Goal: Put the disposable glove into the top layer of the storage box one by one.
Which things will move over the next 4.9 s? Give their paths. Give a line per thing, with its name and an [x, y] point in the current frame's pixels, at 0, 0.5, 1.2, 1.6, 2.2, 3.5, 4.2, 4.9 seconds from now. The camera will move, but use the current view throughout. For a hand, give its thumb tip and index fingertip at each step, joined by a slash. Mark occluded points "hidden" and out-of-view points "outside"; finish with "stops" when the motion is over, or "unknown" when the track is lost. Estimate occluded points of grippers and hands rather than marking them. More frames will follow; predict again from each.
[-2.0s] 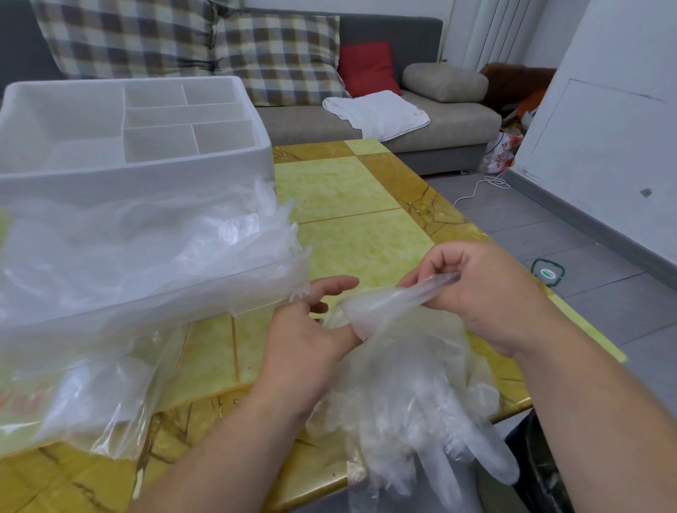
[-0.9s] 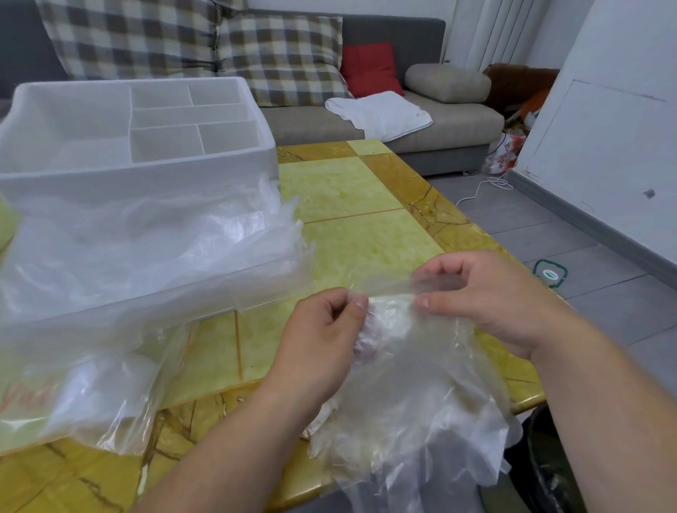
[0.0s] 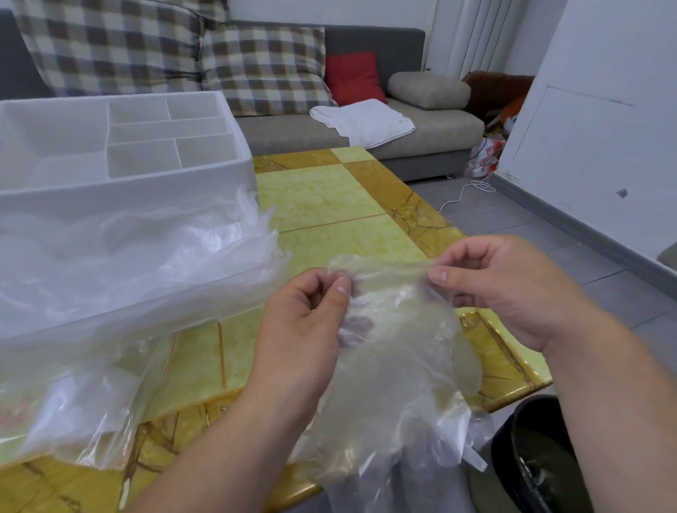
clear disposable glove: [386, 370] [380, 355] [392, 344] [385, 349] [386, 344] [383, 323] [402, 341] [367, 432]
left hand: [344, 278]/[360, 288] [344, 266]/[354, 261] [328, 249]/[344, 255] [336, 252]/[345, 260] [345, 253]/[357, 271] [336, 236]/[355, 244] [346, 238]/[367, 237] [347, 349]/[345, 372]
right hand: [427, 282]/[432, 278] [436, 262]/[430, 246] [463, 227]/[444, 247] [408, 272]/[417, 264] [424, 244]/[433, 267] [431, 231]/[441, 236] [438, 274]/[417, 243] [402, 317]/[426, 332]

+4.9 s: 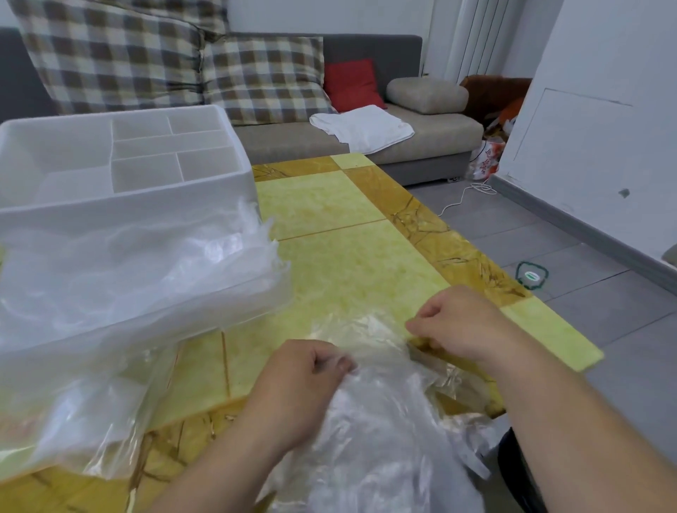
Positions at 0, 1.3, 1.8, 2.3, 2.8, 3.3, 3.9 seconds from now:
clear disposable glove: [370, 439] [378, 422] [402, 386] [398, 389] [416, 391] [403, 450] [411, 444]
clear disposable glove: [450, 397] [450, 397] hidden hidden hidden [384, 342] [392, 322]
left hand: [349, 356]/[347, 378] [351, 341]/[364, 358] [372, 319]/[380, 316] [353, 311]/[376, 306] [388, 332]/[353, 283] [384, 380]/[387, 399] [381, 383]/[399, 388]
right hand: [404, 323]/[428, 336] [397, 296]/[399, 298] [447, 279]/[453, 282] [419, 319]/[397, 285] [457, 319]/[430, 294] [410, 321]/[417, 330] [398, 285]/[407, 286]

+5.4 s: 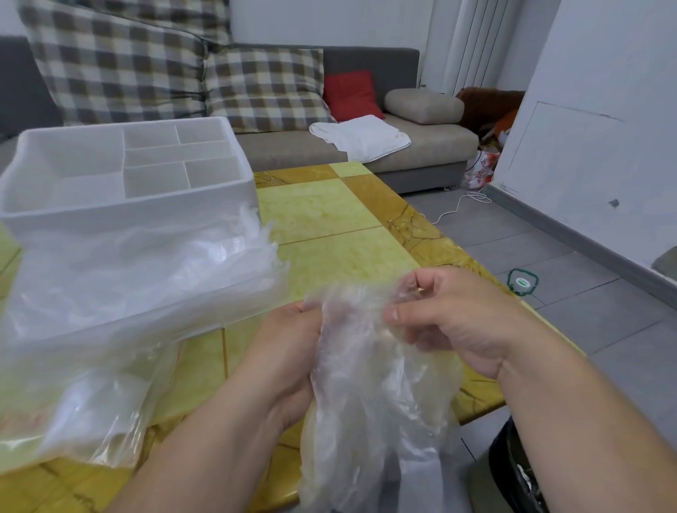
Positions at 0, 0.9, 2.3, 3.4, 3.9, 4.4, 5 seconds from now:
clear disposable glove: [376, 397] [369, 390] [381, 362] [334, 366] [209, 332] [142, 259] [153, 282]
left hand: [366, 325]/[369, 314] [364, 292]/[377, 305] [329, 270]/[365, 293] [170, 367]/[155, 330] [140, 202]/[125, 221] [50, 244]/[57, 257] [72, 225]/[119, 218]
right hand: [379, 325]/[391, 301] [377, 309]/[375, 277] [409, 313]/[384, 285] [350, 284]/[323, 277] [215, 213]/[234, 213] [181, 252]/[165, 236] [159, 281]/[170, 268]

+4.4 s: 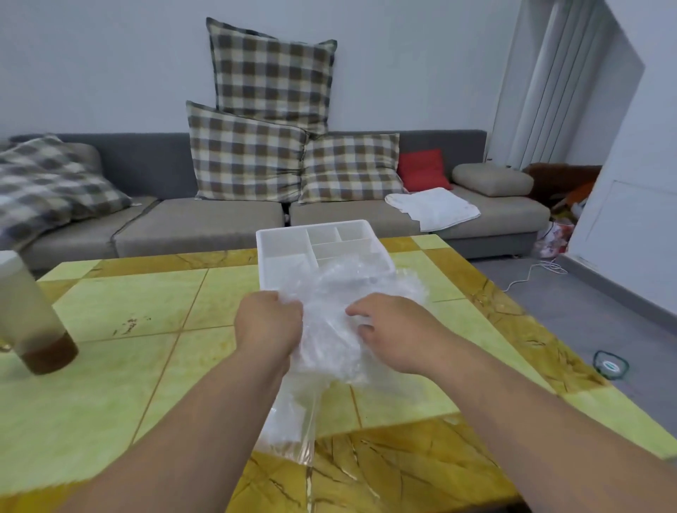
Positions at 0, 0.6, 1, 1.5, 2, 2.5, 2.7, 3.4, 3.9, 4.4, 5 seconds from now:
clear disposable glove: [338, 323] [347, 338] [346, 336] [345, 328] [350, 338] [359, 329] [361, 325] [351, 327] [343, 327] [341, 327] [336, 329]
left hand: [292, 309]/[297, 317] [329, 305]/[347, 302] [322, 348]/[340, 306] [351, 347]/[332, 305] [332, 336]/[350, 304] [340, 351]/[339, 309] [340, 355]/[337, 312] [348, 346]/[337, 304] [289, 335]/[298, 324] [291, 333]/[304, 316] [290, 333]/[303, 323]
right hand: [364, 320]/[346, 307] [341, 337]/[339, 327] [355, 344]/[336, 331] [375, 328]/[370, 336] [362, 338]/[353, 326] [389, 306]/[359, 303] [415, 357]/[387, 359] [377, 332]/[369, 338] [386, 315]/[393, 325] [385, 321]/[382, 328] [363, 320]/[371, 332]

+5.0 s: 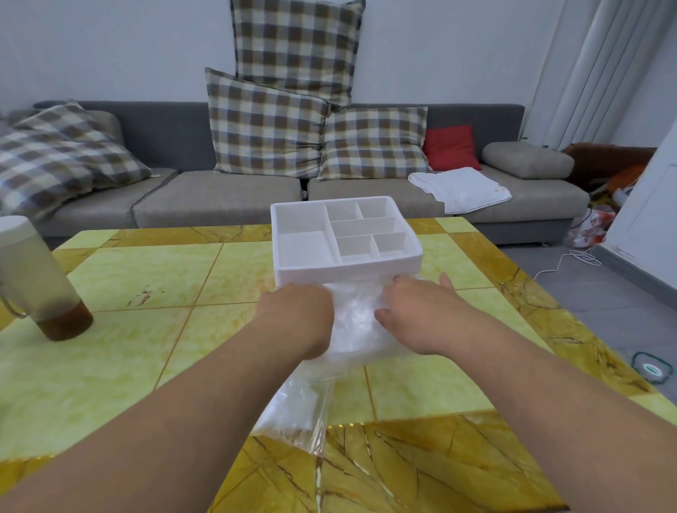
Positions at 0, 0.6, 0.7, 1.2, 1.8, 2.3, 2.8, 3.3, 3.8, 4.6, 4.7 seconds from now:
folded stack of disposable gloves: [290, 407] [290, 407] [290, 407] [290, 407] [348, 425] [429, 420] [442, 396] [457, 404] [451, 419] [457, 416] [454, 414]
clear plastic bag with red writing: [293, 417] [293, 417] [293, 417] [293, 417] [325, 428] [420, 427] [404, 414] [359, 399] stops
left hand: [304, 318]/[319, 307] [273, 282]/[307, 275] [248, 319]/[274, 305] [303, 293]/[290, 261] [278, 396]/[292, 379] [431, 464]/[414, 363] [392, 438]/[382, 359] [465, 457]/[437, 354] [448, 401]/[455, 410] [455, 404]/[449, 398] [451, 408]/[446, 394]
right hand: [385, 307]/[392, 321] [421, 284]/[411, 302] [407, 334]/[395, 356] [362, 394]/[360, 407] [379, 414]/[376, 410] [460, 425]/[452, 413] [453, 411]/[473, 414] [462, 398]/[463, 362] [463, 391]/[450, 375] [464, 385]/[451, 385] [466, 375]/[447, 387]

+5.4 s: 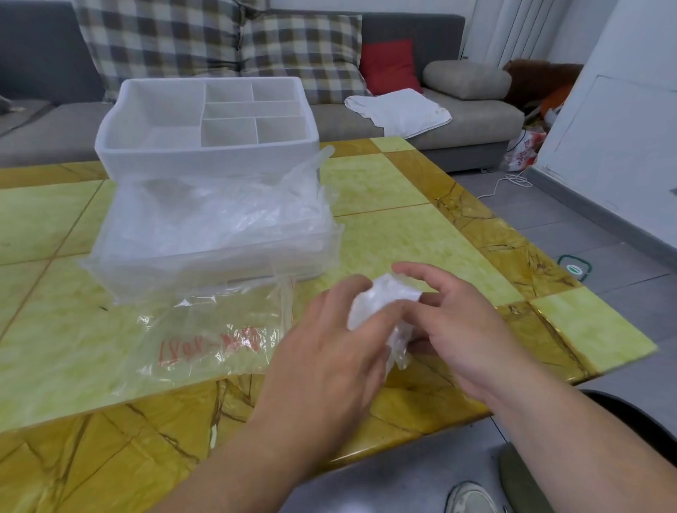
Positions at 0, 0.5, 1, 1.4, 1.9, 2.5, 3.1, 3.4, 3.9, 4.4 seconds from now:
folded stack of disposable gloves: [385, 315] [390, 347] [379, 352] [395, 367] [401, 328] [382, 362] [385, 347] [399, 337] [372, 340] [377, 346]
left hand: [389, 346]/[395, 305] [390, 346]/[372, 312] [331, 335]/[351, 317] [341, 330]/[365, 321] [339, 292]/[369, 311] [350, 327]/[352, 326] [362, 356]/[354, 316] [335, 355]/[324, 305] [319, 342]/[300, 280] [303, 338]/[312, 265]
right hand: [393, 302]/[387, 264] [398, 327]/[381, 287] [442, 322]/[420, 320] [396, 309]/[376, 286] [409, 308]/[414, 319] [394, 304]/[405, 276] [392, 328]/[406, 341] [469, 306]/[460, 288] [400, 395]/[381, 329] [422, 339]/[407, 305]

